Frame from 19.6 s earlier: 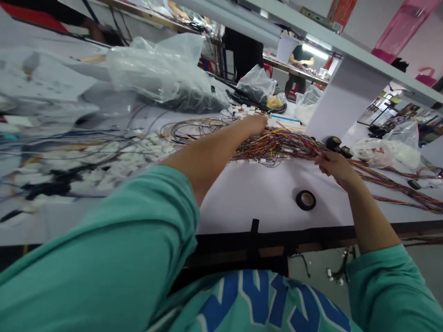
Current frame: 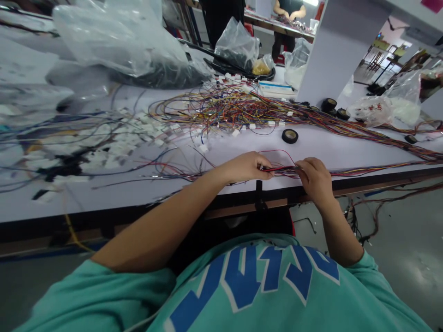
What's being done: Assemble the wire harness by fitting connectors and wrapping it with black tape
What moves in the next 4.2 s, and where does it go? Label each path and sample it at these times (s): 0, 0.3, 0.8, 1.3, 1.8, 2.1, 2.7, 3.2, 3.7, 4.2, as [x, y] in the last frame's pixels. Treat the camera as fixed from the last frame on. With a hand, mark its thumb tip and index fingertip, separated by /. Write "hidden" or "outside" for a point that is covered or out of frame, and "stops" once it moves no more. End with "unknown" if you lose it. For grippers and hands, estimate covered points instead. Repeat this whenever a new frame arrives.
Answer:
thin wire harness with white connector: [281, 171] [283, 174] [282, 177] [282, 180] [282, 180] [277, 178] [273, 179] [270, 183] [272, 181] [270, 178]
left hand: [272, 177]/[271, 179] [274, 180]/[274, 177] [277, 173]/[273, 178] [282, 184]/[276, 186] [276, 184]/[282, 184] [270, 182]/[283, 173] [264, 177]/[273, 176] [260, 186]/[261, 185] [260, 188]/[260, 188] [256, 175]/[254, 178]
right hand: [297, 168]/[292, 165] [296, 174]/[291, 173] [297, 179]/[290, 177] [292, 180]/[287, 179] [289, 180]/[283, 177] [280, 180]/[275, 182] [280, 175]/[280, 177] [276, 175]/[277, 176] [283, 169]/[284, 171] [279, 167]/[276, 162]

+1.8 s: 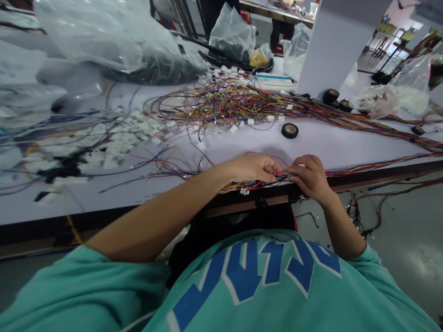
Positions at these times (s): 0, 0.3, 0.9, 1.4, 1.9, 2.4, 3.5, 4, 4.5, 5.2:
thin wire harness with white connector: [282, 176] [277, 175] [272, 176] [270, 179] [272, 177] [270, 175] [256, 178] [255, 177] [259, 180] [258, 183]
left hand: [275, 181]/[282, 181] [269, 178]/[283, 169] [263, 174]/[272, 172] [259, 184]/[261, 181] [259, 185]/[260, 185] [255, 172]/[253, 175] [242, 172]/[249, 158] [247, 179]/[249, 169] [248, 182]/[251, 171] [248, 180]/[257, 176]
right hand: [289, 177]/[284, 174] [280, 177]/[275, 179] [280, 171]/[280, 174] [276, 171]/[276, 173] [283, 165]/[284, 167] [278, 163]/[276, 158] [256, 188]/[253, 183] [258, 180]/[252, 174] [266, 180]/[261, 182] [263, 181]/[261, 191]

